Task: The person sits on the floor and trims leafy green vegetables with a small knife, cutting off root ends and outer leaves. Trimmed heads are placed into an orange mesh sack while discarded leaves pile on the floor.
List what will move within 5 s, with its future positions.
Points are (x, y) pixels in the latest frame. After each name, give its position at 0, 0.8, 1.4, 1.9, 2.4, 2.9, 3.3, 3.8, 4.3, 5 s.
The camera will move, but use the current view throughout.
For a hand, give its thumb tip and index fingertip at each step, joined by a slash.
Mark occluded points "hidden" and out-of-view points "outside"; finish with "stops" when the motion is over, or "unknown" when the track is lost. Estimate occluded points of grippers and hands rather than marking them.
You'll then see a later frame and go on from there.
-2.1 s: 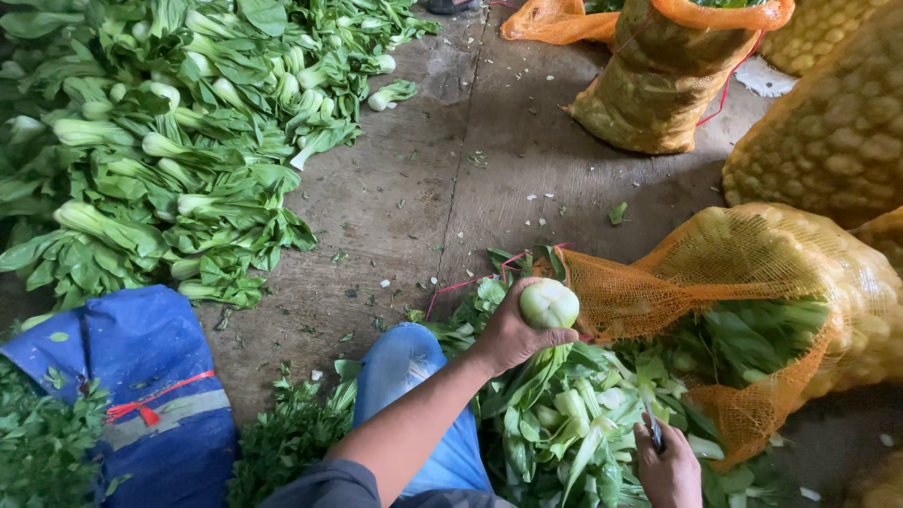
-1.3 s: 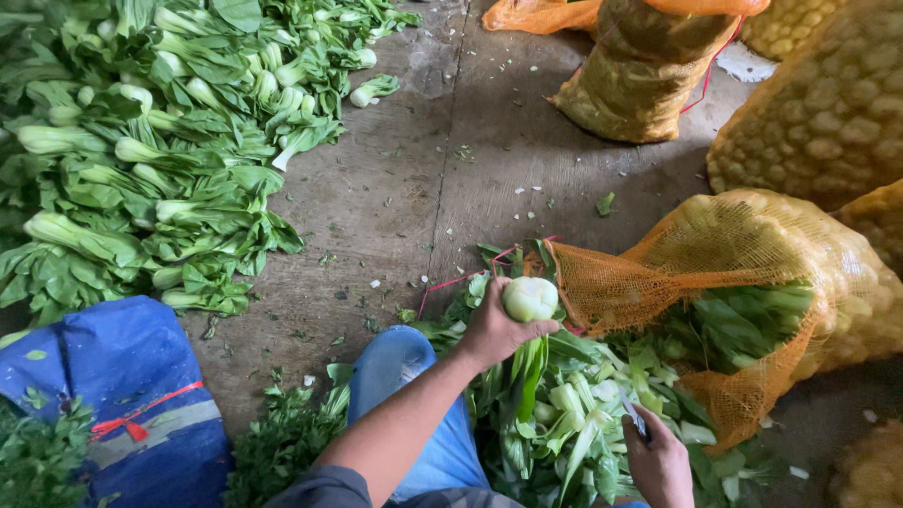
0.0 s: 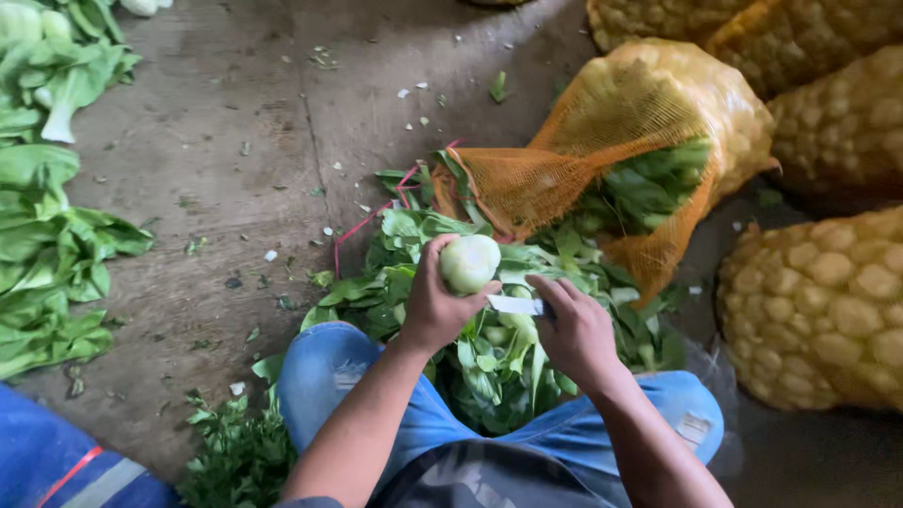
small knife: (525, 306) (519, 292) (576, 303) (621, 311) (562, 320) (561, 331) (558, 336) (587, 333) (605, 301) (592, 329)
bok choy head: (468, 264) (484, 292) (507, 291) (587, 311) (531, 290) (541, 315) (546, 323) (542, 320) (547, 320) (530, 312)
left hand: (497, 290)/(458, 241) (504, 316)/(474, 268) (523, 315)/(501, 263) (549, 282)/(529, 258) (556, 327)/(534, 270) (554, 347)/(533, 286) (556, 355)/(537, 294) (556, 350)/(541, 290) (550, 347)/(545, 290) (532, 337)/(529, 281)
right hand: (544, 315)/(533, 280) (539, 289)/(535, 273) (508, 325)/(512, 281) (600, 334)/(576, 296) (526, 332)/(539, 268) (580, 337)/(572, 300) (583, 345)/(573, 306) (569, 346)/(577, 293) (566, 296)/(566, 291) (557, 339)/(565, 323)

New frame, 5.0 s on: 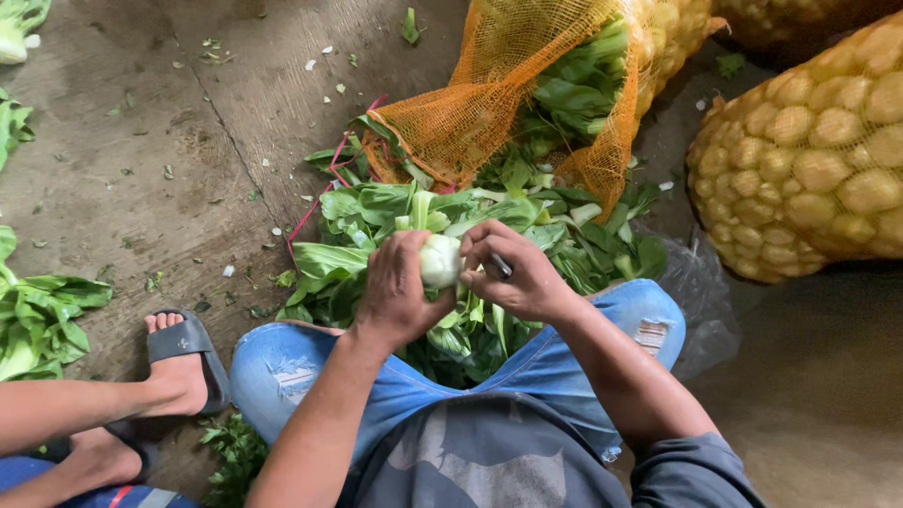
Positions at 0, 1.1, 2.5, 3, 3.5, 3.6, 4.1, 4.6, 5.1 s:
small knife: (498, 262) (460, 234) (449, 246) (422, 246) (480, 179) (495, 183) (516, 218) (544, 153) (418, 255)
bok choy head: (439, 261) (403, 220) (369, 228) (395, 255) (301, 208) (206, 222) hidden hidden hidden
left hand: (451, 284)/(424, 232) (422, 246)/(388, 195) (396, 254)/(356, 197) (415, 283)/(390, 228) (319, 220)/(272, 184) (151, 207)/(141, 192) (69, 272)/(86, 261) (158, 209)/(126, 169) (360, 226)/(344, 204)
right hand: (466, 282)/(470, 264) (468, 256)/(449, 214) (467, 245)/(449, 220) (442, 244)/(428, 219) (485, 199)/(488, 181) (489, 201)/(494, 187) (494, 226)/(504, 217) (534, 165)/(540, 167) (436, 250)/(430, 234)

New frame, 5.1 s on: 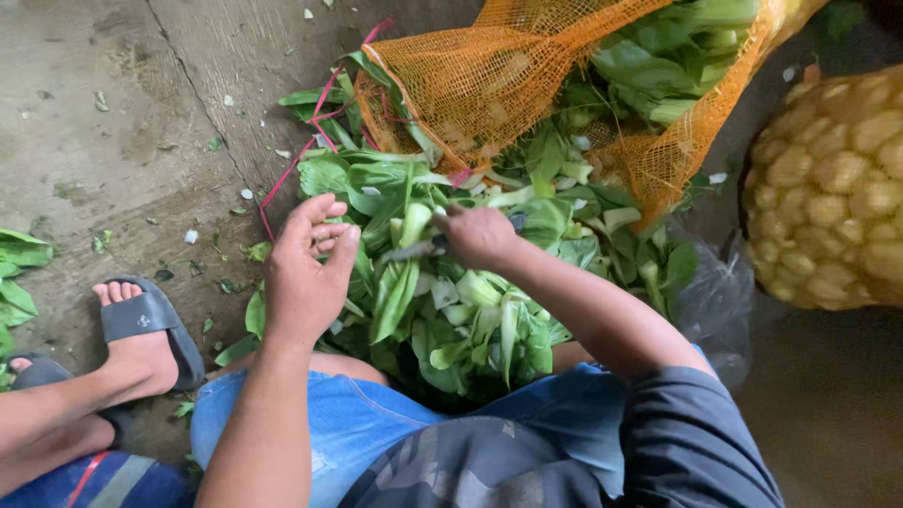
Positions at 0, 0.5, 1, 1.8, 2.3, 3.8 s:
small knife: (420, 250) (467, 264) (630, 96) (672, 59) (530, 307) (516, 313)
bok choy head: hidden hidden hidden (707, 19) (459, 293) (420, 350)
open orange mesh sack of greens: (593, 49) (593, 49) outside outside outside outside
left hand: (347, 238)/(326, 203) (376, 263)/(361, 228) (522, 164)/(522, 138) (483, 98)/(482, 37) (465, 325)/(456, 246) (446, 371)/(407, 328)
right hand: (443, 246)/(437, 222) (485, 268)/(469, 239) (656, 114)/(668, 77) (696, 82)/(725, 21) (472, 345)/(486, 257) (516, 332)/(519, 325)

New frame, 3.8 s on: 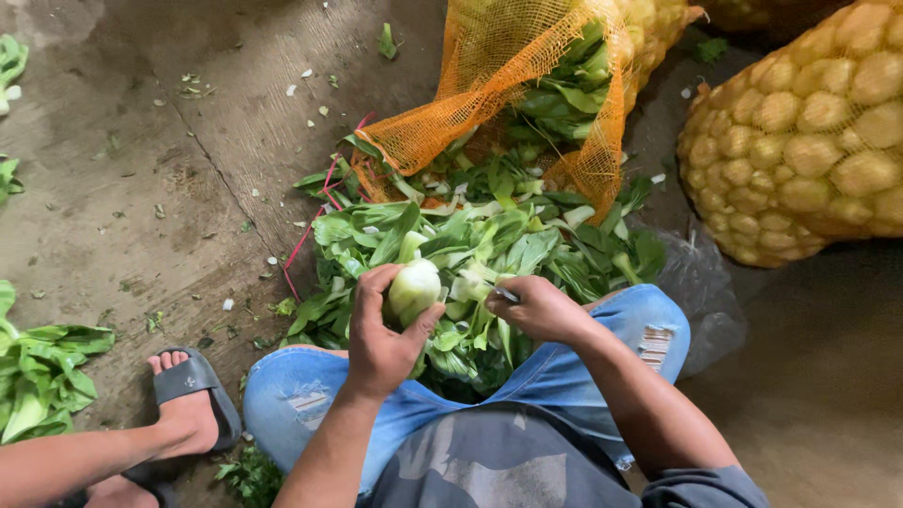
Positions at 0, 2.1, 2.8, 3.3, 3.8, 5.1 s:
small knife: (497, 289) (577, 119) hidden hidden hidden (467, 295)
left hand: (437, 308)/(400, 272) (236, 170)/(226, 129) (386, 214)/(372, 193) (392, 209)/(378, 190) (395, 215)/(352, 159) (484, 281)/(451, 243)
right hand: (499, 303)/(502, 300) (576, 128)/(580, 119) unknown

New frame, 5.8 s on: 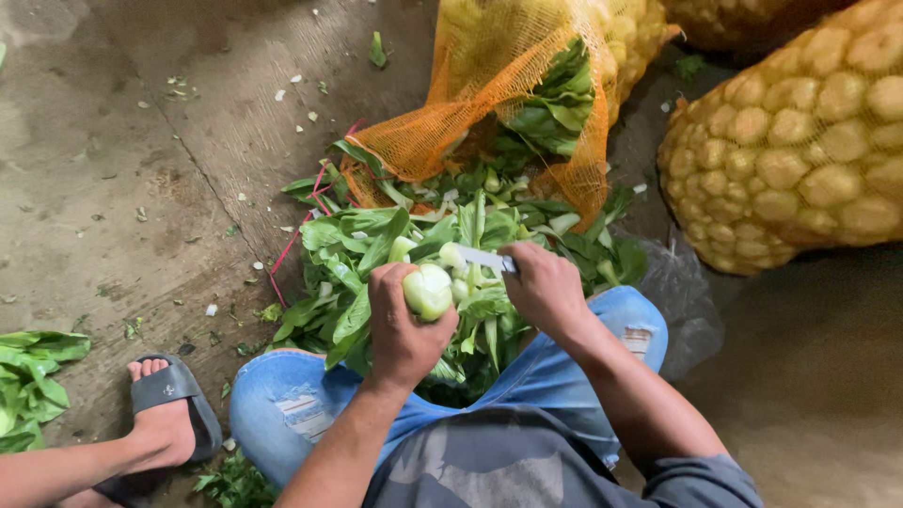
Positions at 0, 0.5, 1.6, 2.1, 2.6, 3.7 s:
small knife: (488, 260) (481, 282) (533, 170) (515, 183) (486, 205) (469, 286)
bok choy head: hidden hidden hidden hidden (449, 211) (422, 299)
left hand: (446, 300)/(413, 264) (443, 296)/(406, 257) (112, 102)/(81, 45) (353, 222)/(335, 199) (444, 244)/(423, 196) (440, 318)/(431, 282)
right hand: (496, 273)/(490, 254) (447, 294)/(449, 262) (529, 176)/(541, 171) (475, 186)/(492, 174) (462, 224)/(471, 191) (471, 304)/(462, 279)

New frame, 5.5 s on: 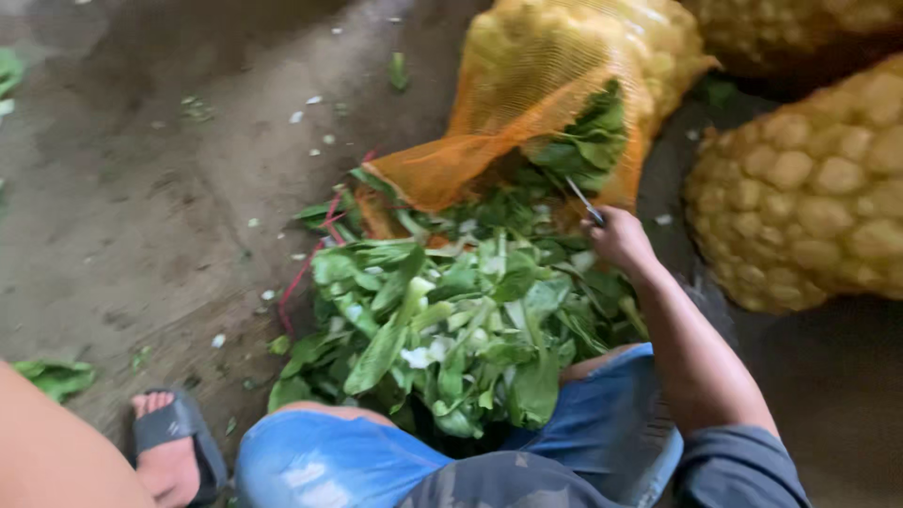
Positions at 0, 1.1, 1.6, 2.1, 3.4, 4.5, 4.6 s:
small knife: (587, 205) (688, 165) (514, 269) (474, 360) (506, 353) stops
bok choy head: hidden (600, 149) (488, 275) (447, 346) (472, 359) (469, 350) (458, 346)
left hand: outside (422, 299)/(410, 266) (491, 326)/(460, 266) (464, 370)/(427, 319) (451, 366)/(455, 320) (493, 377)/(467, 317) (483, 371)/(450, 313)
right hand: (582, 221)/(589, 218) (613, 163)/(628, 147) (484, 301)/(507, 238) (496, 372)/(485, 337) (481, 397)/(471, 318) (484, 386)/(488, 320) (497, 384)/(494, 329)

